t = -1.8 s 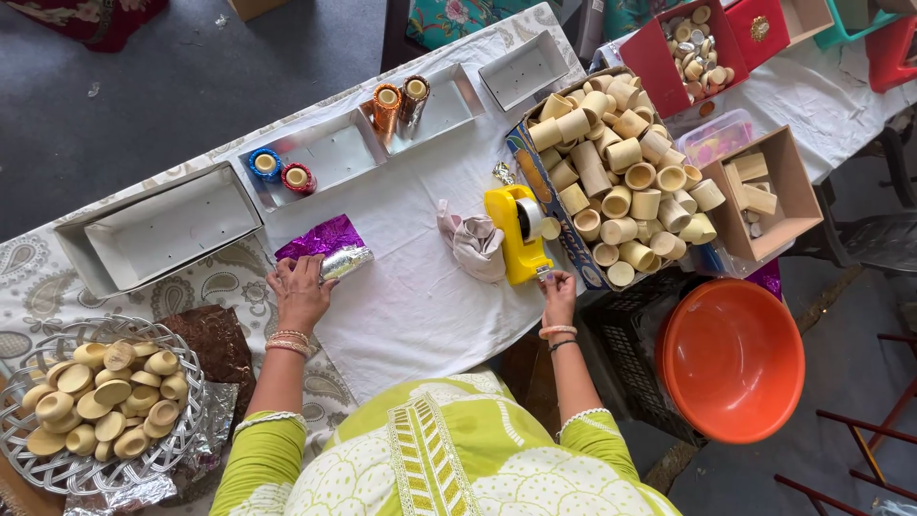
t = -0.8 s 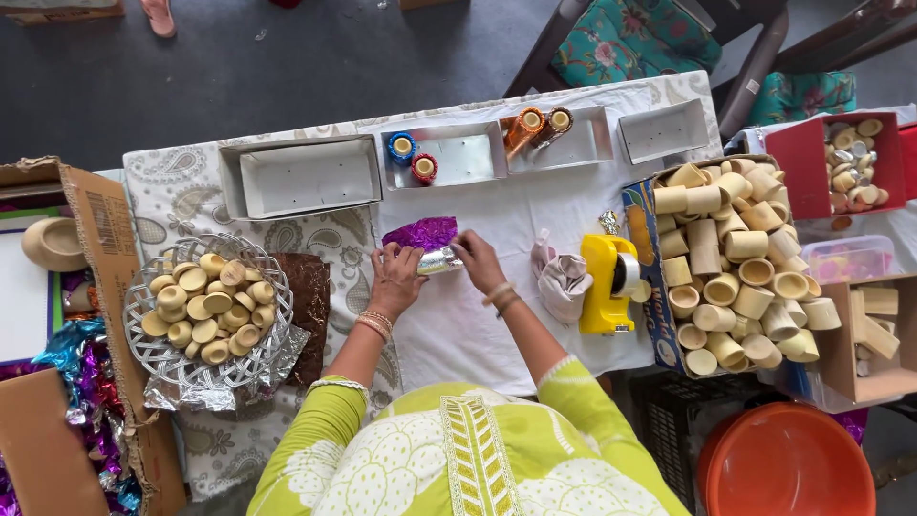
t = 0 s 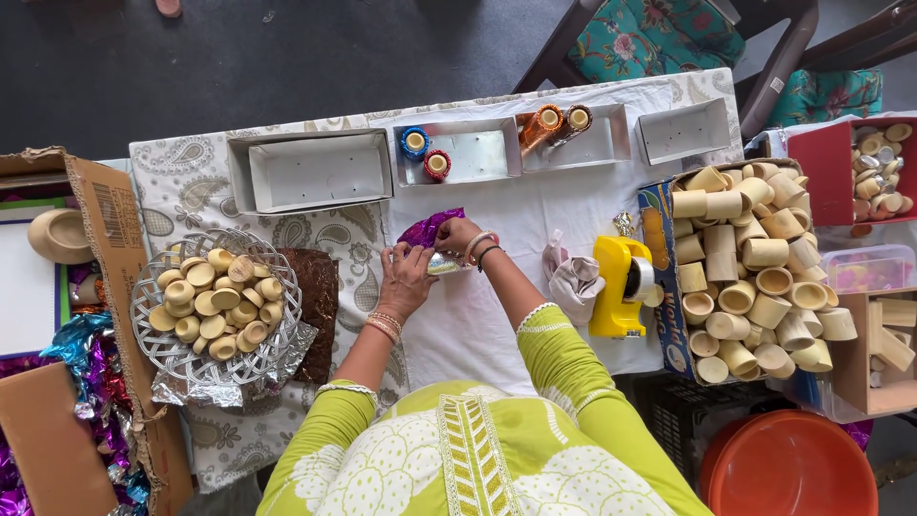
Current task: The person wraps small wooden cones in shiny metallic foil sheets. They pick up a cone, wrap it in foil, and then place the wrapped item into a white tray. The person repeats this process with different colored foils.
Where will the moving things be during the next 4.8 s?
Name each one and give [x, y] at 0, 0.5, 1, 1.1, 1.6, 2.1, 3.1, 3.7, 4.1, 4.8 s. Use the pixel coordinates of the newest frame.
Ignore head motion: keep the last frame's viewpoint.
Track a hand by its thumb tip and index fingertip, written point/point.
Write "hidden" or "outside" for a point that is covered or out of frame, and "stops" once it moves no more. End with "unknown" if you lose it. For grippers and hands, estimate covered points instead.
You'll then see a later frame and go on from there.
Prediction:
left hand: [435, 280]/[432, 248] [439, 279]/[432, 248] [438, 277]/[431, 234] [436, 277]/[433, 235] [421, 254]/[418, 227] [427, 225]/[429, 223] [426, 234]/[430, 231] [429, 241]/[421, 225] [431, 238]/[422, 229] [441, 264]/[442, 241]
right hand: [435, 244]/[440, 242] [452, 235]/[442, 231] [438, 267]/[435, 241] [437, 267]/[435, 243] [439, 269]/[436, 242] [438, 264]/[433, 241] [432, 254]/[441, 230] [435, 230]/[433, 228] [442, 238]/[435, 233] [452, 215]/[449, 211]

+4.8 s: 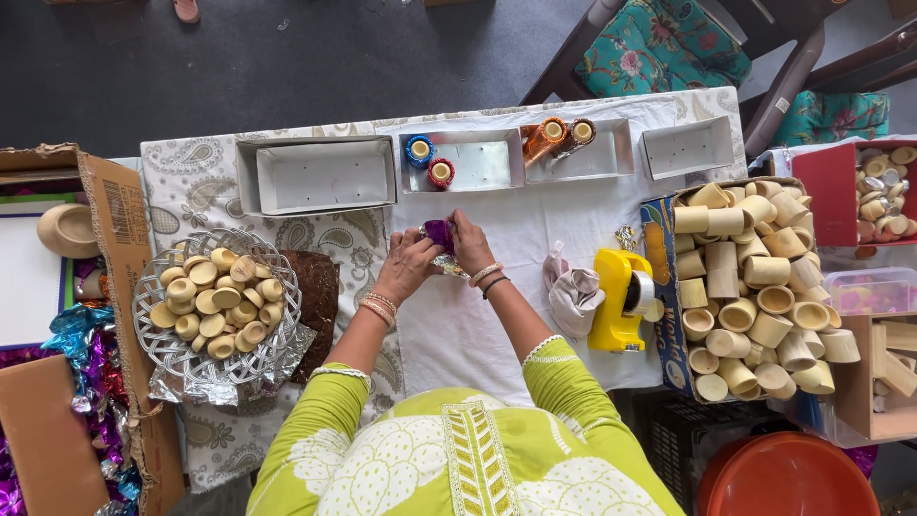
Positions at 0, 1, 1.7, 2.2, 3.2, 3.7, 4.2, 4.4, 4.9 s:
left hand: [440, 272]/[441, 250] [438, 267]/[431, 244] [438, 259]/[433, 247] [435, 250]/[431, 245] [418, 254]/[424, 240] [424, 260]/[434, 243] [426, 256]/[435, 240] [426, 249]/[434, 236] [428, 246]/[436, 230]
right hand: [452, 224]/[450, 220] [450, 246]/[445, 240] [444, 261]/[441, 242] [453, 255]/[443, 248] [453, 255]/[442, 244] [455, 259]/[447, 249] [575, 300]/[579, 292] [660, 325]/[661, 322] [632, 320]/[634, 323]

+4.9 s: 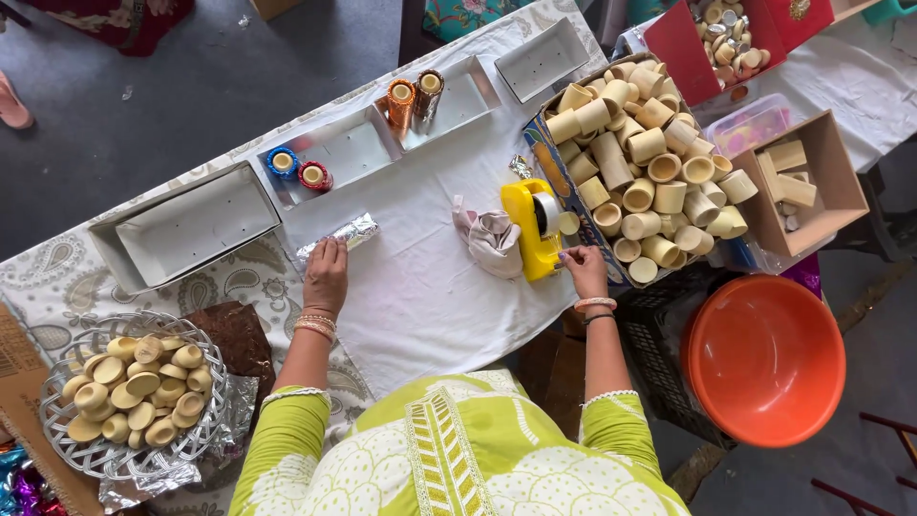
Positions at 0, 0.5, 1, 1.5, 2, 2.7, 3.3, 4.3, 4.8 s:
purple and silver foil sheet around a wooden cone: [341, 238] [341, 237] [338, 243] [344, 244] [342, 245] [338, 245] [339, 244] [342, 258] [347, 262]
left hand: [338, 257]/[340, 238] [338, 255]/[339, 239] [334, 262]/[337, 243] [340, 263]/[342, 247] [342, 265]/[344, 253] [341, 267]/[342, 251] [338, 264]/[339, 243] [348, 271]/[332, 240] [346, 265]/[336, 256]
right hand: [561, 251]/[564, 253] [568, 262]/[569, 260] [563, 275]/[562, 274] [566, 277]/[565, 277] [433, 295]/[437, 295] [343, 245]/[348, 242] [346, 250]/[351, 228] [352, 265]/[352, 240] [354, 264]/[348, 254]

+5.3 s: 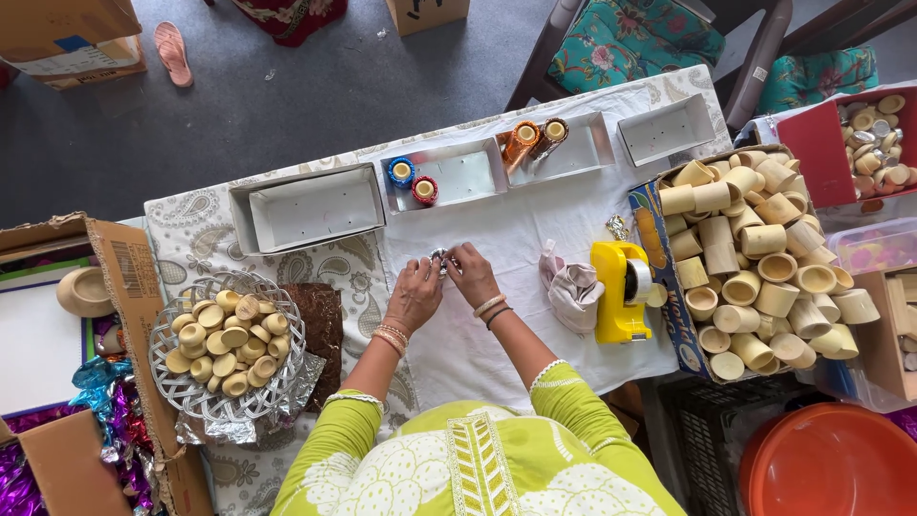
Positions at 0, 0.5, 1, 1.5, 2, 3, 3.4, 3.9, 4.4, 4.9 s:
left hand: [438, 282]/[437, 259] [440, 259]/[435, 251] [432, 261]/[430, 248] [424, 272]/[435, 265] [436, 265]/[433, 247] [436, 263]/[435, 258] [437, 261]/[436, 259] [427, 280]/[432, 266] [429, 277]/[431, 263] [439, 258]/[437, 252]
right hand: [447, 262]/[447, 257] [447, 257]/[449, 250] [446, 252]/[447, 247] [448, 275]/[445, 269] [448, 284]/[447, 271] [453, 261]/[452, 249] [445, 255]/[446, 251] [448, 275]/[442, 263] stops

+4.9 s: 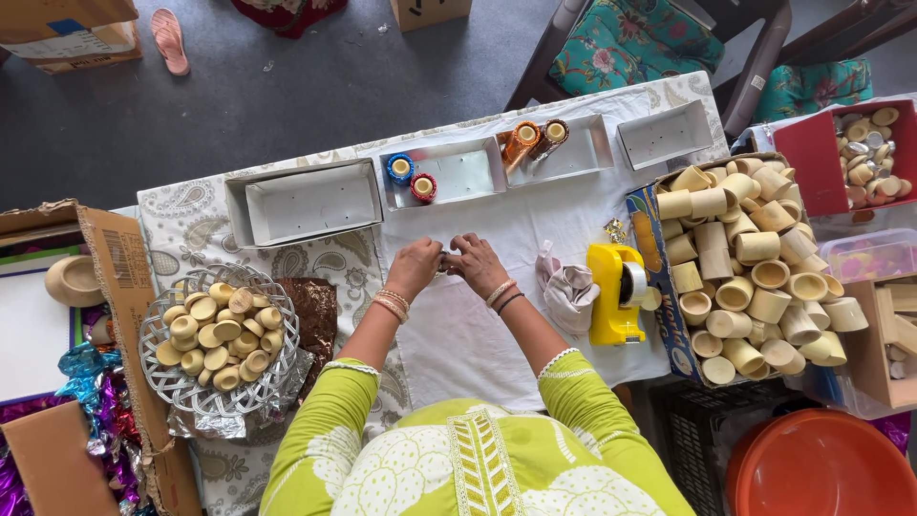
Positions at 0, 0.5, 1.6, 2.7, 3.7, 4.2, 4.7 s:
left hand: [437, 254]/[436, 248] [427, 249]/[426, 235] [421, 256]/[415, 248] [423, 276]/[434, 270] [422, 275]/[434, 268] [424, 272]/[432, 258] [435, 265]/[425, 241]
right hand: [448, 271]/[443, 264] [447, 272]/[445, 264] [441, 271]/[437, 261] [444, 248]/[442, 242] [440, 252]/[438, 246] [448, 257]/[446, 250] [468, 263]/[466, 251]

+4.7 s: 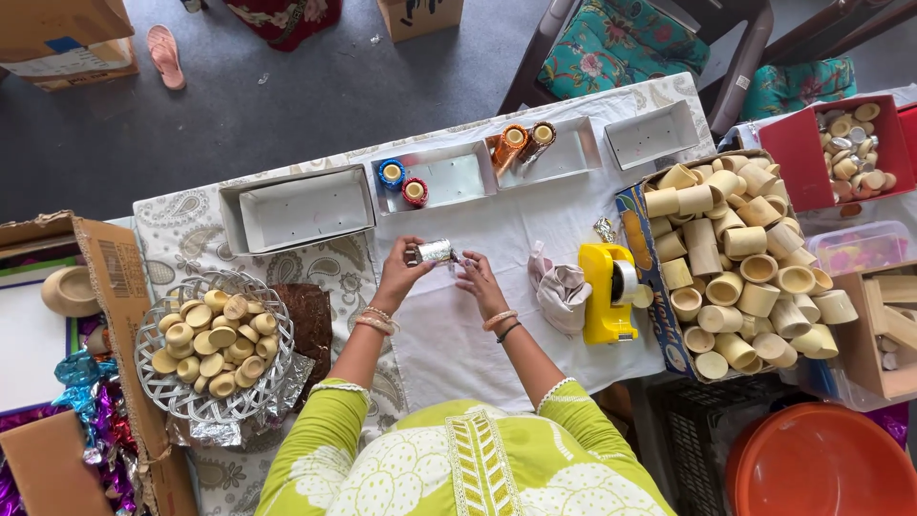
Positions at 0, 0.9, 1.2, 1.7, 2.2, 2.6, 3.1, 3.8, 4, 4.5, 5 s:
purple and silver foil sheet around a wooden cone: [434, 252] [438, 267] [437, 267] [435, 269] [432, 270] [433, 274] [436, 276] [434, 274] [433, 274] [426, 275] [433, 271]
left hand: [433, 265]/[424, 243] [431, 281]/[432, 254] [431, 278]/[431, 256] [428, 274]/[431, 255] [429, 275]/[426, 263] [424, 271]/[422, 263] [435, 277]/[434, 267] [429, 278]/[428, 273] [429, 280]/[430, 276] [420, 281]/[421, 271] [421, 300]/[427, 273]
right hand: [466, 263]/[464, 252] [447, 275]/[444, 250] [447, 275]/[443, 252] [436, 273]/[434, 254] [440, 270]/[441, 260] [440, 279]/[435, 270] [439, 273]/[435, 265] [440, 274]/[437, 273] [436, 276]/[435, 265] [433, 278]/[432, 270] [447, 287]/[434, 268]

